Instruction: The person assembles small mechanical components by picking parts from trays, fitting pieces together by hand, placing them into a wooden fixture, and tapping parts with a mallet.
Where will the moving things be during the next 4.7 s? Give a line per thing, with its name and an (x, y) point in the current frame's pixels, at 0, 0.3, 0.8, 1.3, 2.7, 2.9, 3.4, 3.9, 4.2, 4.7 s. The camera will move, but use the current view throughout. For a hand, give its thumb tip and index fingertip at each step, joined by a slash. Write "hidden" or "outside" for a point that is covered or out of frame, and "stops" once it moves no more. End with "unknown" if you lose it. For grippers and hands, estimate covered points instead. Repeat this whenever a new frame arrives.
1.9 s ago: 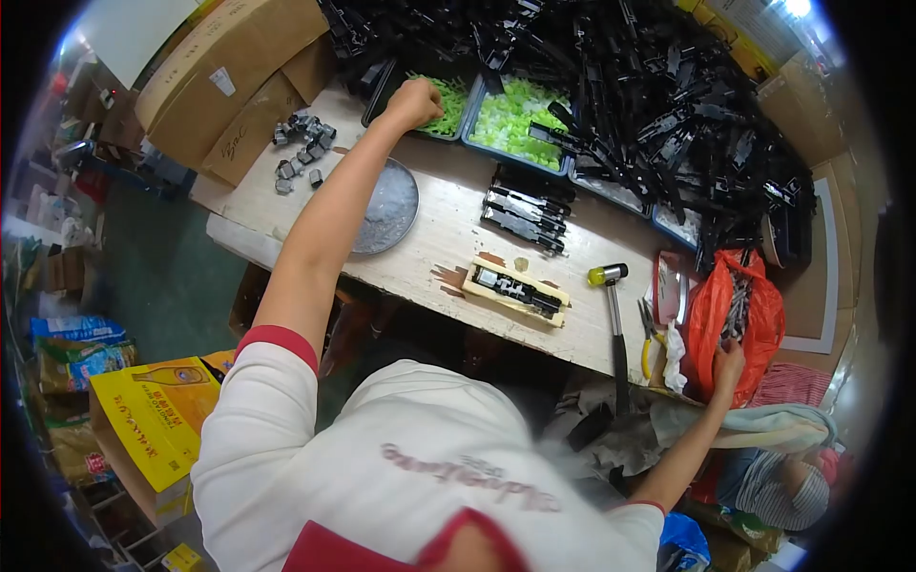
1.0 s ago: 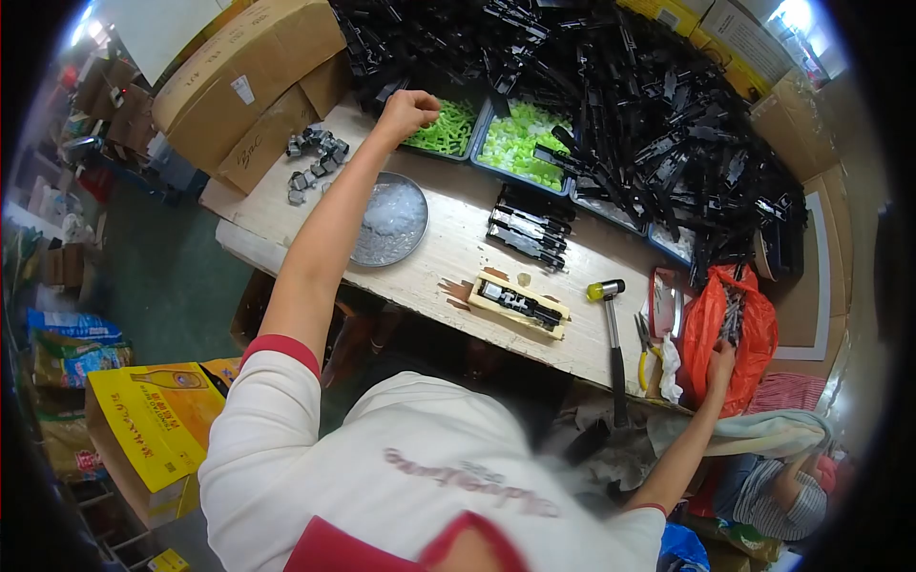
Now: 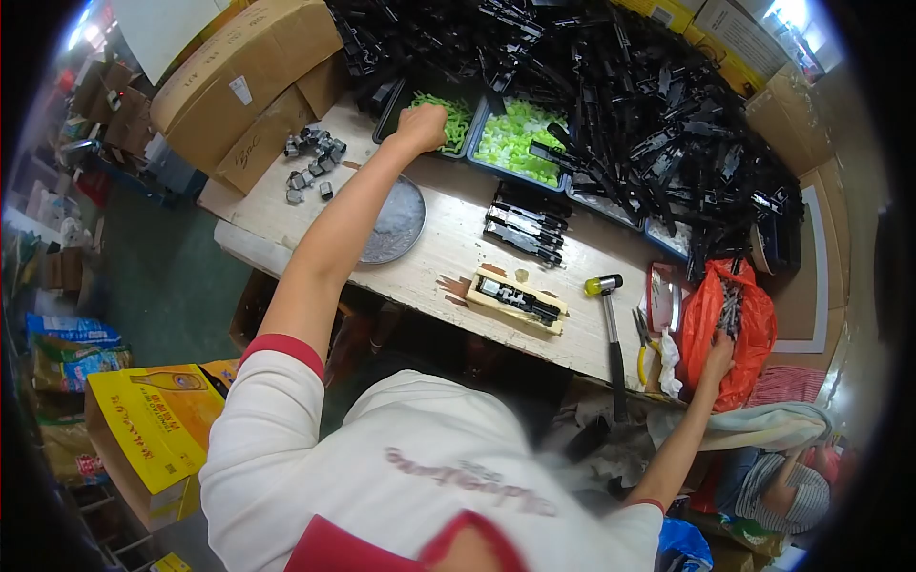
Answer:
thin green plastic rod: hidden hidden hidden (435, 97) hidden hidden (452, 241) (498, 274) (497, 275) (530, 287)
small gray plastic plunger: hidden hidden hidden hidden (730, 333) (728, 327) (563, 287) (523, 280) (519, 286) (555, 299)
left hand: (435, 136)/(436, 131) (432, 137)/(435, 135) (434, 141)/(435, 139) (432, 105)/(432, 101) (402, 219)/(405, 217) (403, 220)/(405, 217) (439, 238)/(446, 231) (484, 270)/(491, 263) (484, 269)/(489, 265) (503, 290)/(511, 274)
right hand: (710, 338)/(716, 334) (710, 336)/(718, 330) (710, 334)/(718, 334) (712, 333)/(721, 331) (726, 337)/(729, 338) (726, 333)/(730, 331) (572, 298)/(577, 281) (526, 297)/(534, 282) (529, 299)/(534, 288) (560, 312)/(568, 303)

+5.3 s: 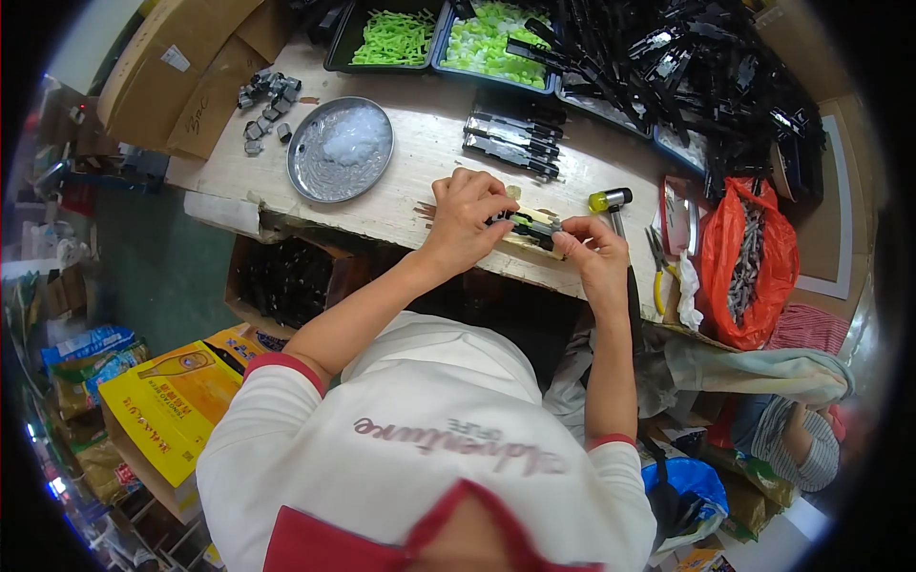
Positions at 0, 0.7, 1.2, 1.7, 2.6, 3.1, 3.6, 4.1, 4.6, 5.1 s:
yellow-headed mallet: (618, 226) (618, 226) (618, 226) (618, 226) (618, 226) (618, 226) (618, 226) (618, 226) (618, 226) (635, 261)
black plastic cover: hidden hidden hidden hidden hidden (682, 98) (595, 193) (536, 228) (528, 224) (527, 224)
left hand: (508, 227)/(513, 212) (509, 227)/(509, 214) (507, 228)/(509, 217) (507, 228)/(510, 216) (505, 229)/(513, 223) (504, 228)/(512, 222) (518, 240)/(522, 209) (495, 234)/(515, 205) (484, 231)/(503, 207) (477, 223)/(506, 207)
right hand: (556, 236)/(562, 228) (552, 237)/(557, 228) (556, 235)/(562, 227) (554, 235)/(559, 227) (573, 242)/(561, 230) (673, 106)/(679, 91) (604, 176)/(615, 169) (560, 219)/(558, 229) (587, 224)/(582, 229) (612, 239)/(612, 243)

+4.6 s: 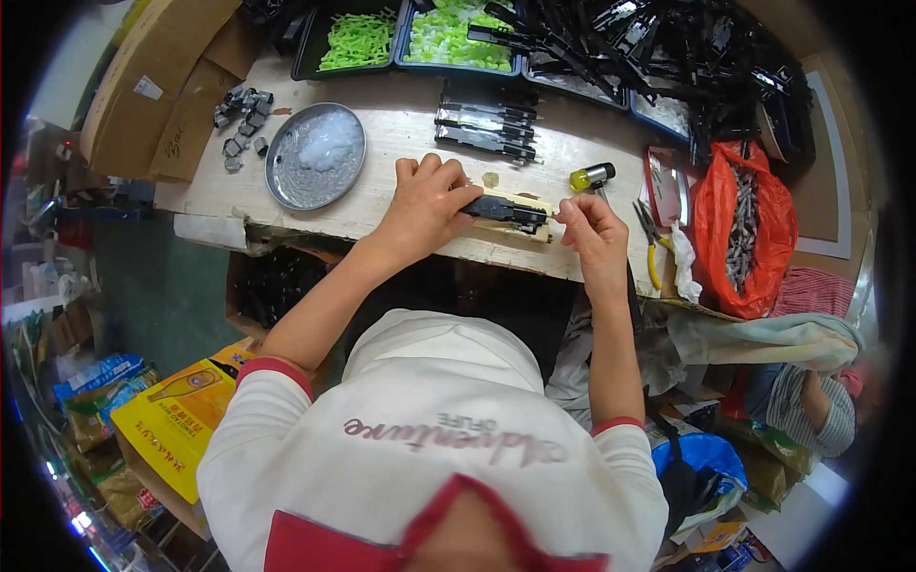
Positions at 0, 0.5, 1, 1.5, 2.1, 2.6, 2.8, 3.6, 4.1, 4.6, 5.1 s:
yellow-headed mallet: (610, 235) (611, 235) (612, 235) (583, 254) (571, 255) (522, 237) (531, 225) (467, 217) (513, 220) (558, 257) (615, 237)
black plastic housing: (501, 214) (501, 214) (501, 214) (501, 214) (501, 214) (501, 214) (501, 214) (501, 214) (501, 214) (498, 211) (493, 104)
black plastic cover: (498, 209) (496, 208) (493, 211) (492, 211) (488, 211) (465, 209) (453, 209) (453, 209) (453, 209) (489, 210) (491, 100)
left hand: (462, 221)/(479, 195) (455, 214)/(482, 195) (439, 216)/(491, 208) (443, 215)/(496, 207) (451, 209)/(483, 188) (446, 209)/(470, 172) (453, 219)/(474, 195) (486, 270)/(496, 245) (485, 271)/(497, 240) (465, 219)/(473, 174) (472, 110)/(481, 99)
right hand: (566, 203)/(562, 209) (595, 216)/(596, 220) (604, 226)/(610, 210) (572, 245)/(574, 220) (560, 237)/(561, 217) (527, 209)/(530, 194) (533, 201)/(531, 187) (486, 194)/(487, 175) (507, 191)/(505, 176) (556, 229)/(558, 207) (618, 223)/(619, 201)

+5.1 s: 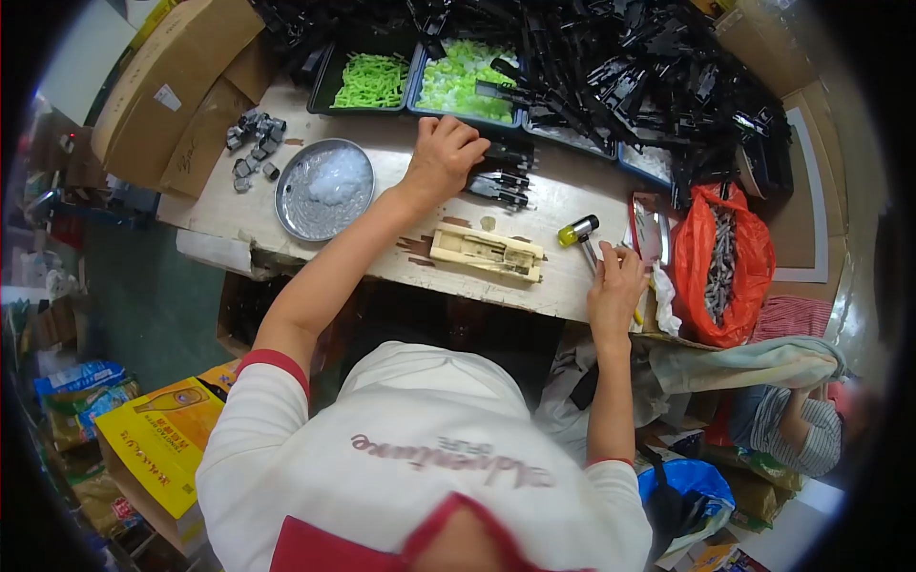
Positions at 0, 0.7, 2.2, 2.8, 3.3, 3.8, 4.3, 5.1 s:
black plastic housing: hidden (494, 85) (469, 246) (475, 247) (487, 251) stops
left hand: (476, 159)/(485, 149) (314, 161)/(312, 157) (439, 246)/(445, 226) (451, 239)/(450, 231) (449, 237)/(446, 238) (446, 235)/(445, 234) (433, 132)/(434, 108) (433, 114)/(446, 90)
right hand: (603, 264)/(605, 244) (507, 96)/(497, 76) (478, 250)/(472, 232) (482, 249)/(477, 233) (444, 395)/(399, 326) (279, 452)/(222, 399) (421, 247)/(418, 186) (586, 145)/(628, 119)

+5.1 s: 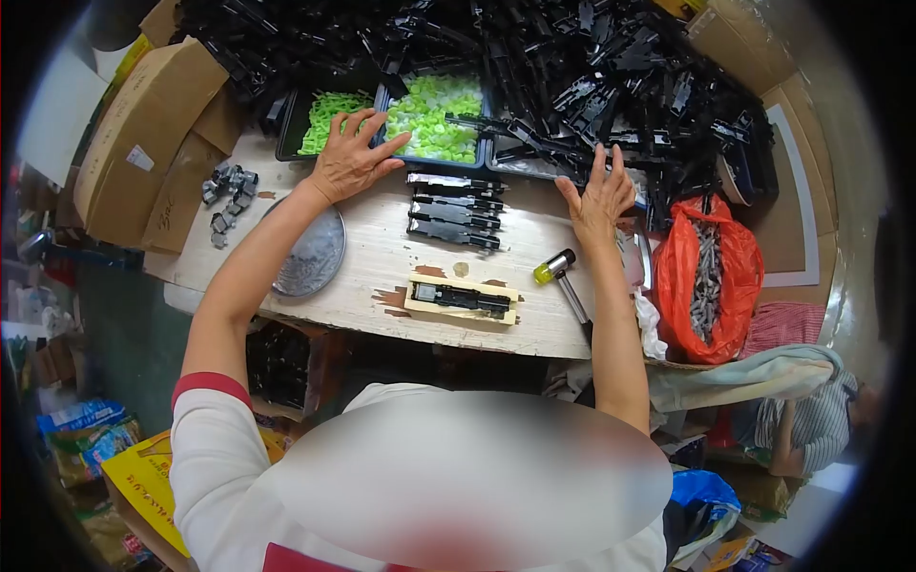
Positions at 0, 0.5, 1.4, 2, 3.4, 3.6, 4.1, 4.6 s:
left hand: (397, 161)/(408, 135) (398, 163)/(409, 129) (426, 186)/(409, 183) (422, 184)/(408, 170) (365, 124)/(366, 114) (394, 134)/(398, 131) (404, 124)/(401, 119) (417, 123)/(402, 123)
right hand: (556, 178)/(599, 145) (559, 180)/(601, 149) (595, 263)/(611, 246) (588, 295)/(599, 279) (631, 259)/(632, 250) (629, 258)/(628, 248) (630, 261)/(628, 254) (627, 261)/(627, 256)

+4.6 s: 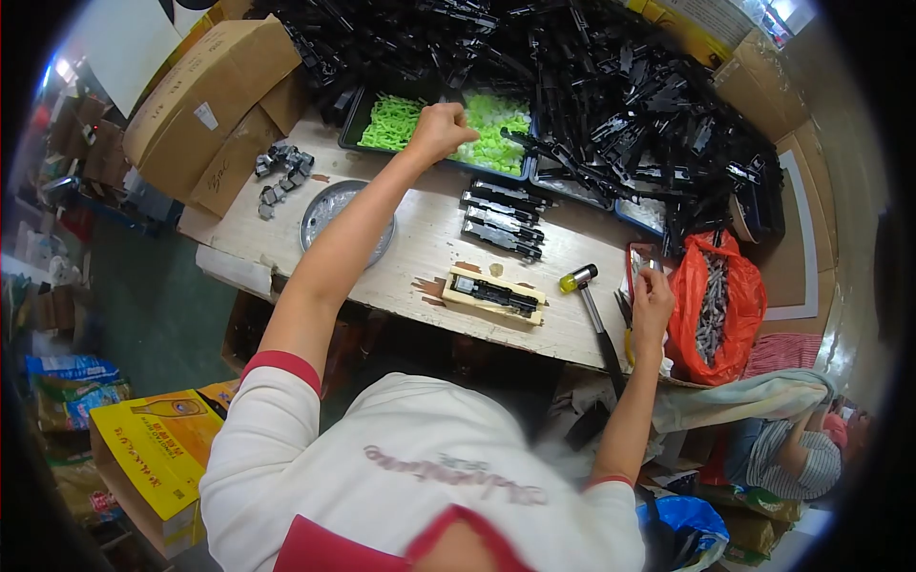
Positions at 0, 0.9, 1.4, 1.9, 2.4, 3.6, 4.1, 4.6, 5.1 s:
small green plastic piece: (471, 126) (486, 287) (489, 294) (485, 286) (492, 287) (481, 289) (481, 289) (481, 289) hidden
left hand: (475, 135)/(461, 132) (477, 283)/(482, 277) (482, 299)/(493, 280) (477, 292)/(490, 277) (471, 281)/(475, 261) (554, 203)/(557, 196) (588, 209)/(597, 200) (589, 191)/(591, 185) (528, 276)/(532, 269)
right hand: (643, 278)/(643, 274) (508, 293)/(504, 288) (504, 290)/(501, 288) (496, 292)/(499, 286) (499, 286)/(502, 283) (661, 282)/(662, 278) (645, 272)/(648, 269) (642, 271)/(642, 264) (634, 273)/(634, 264)

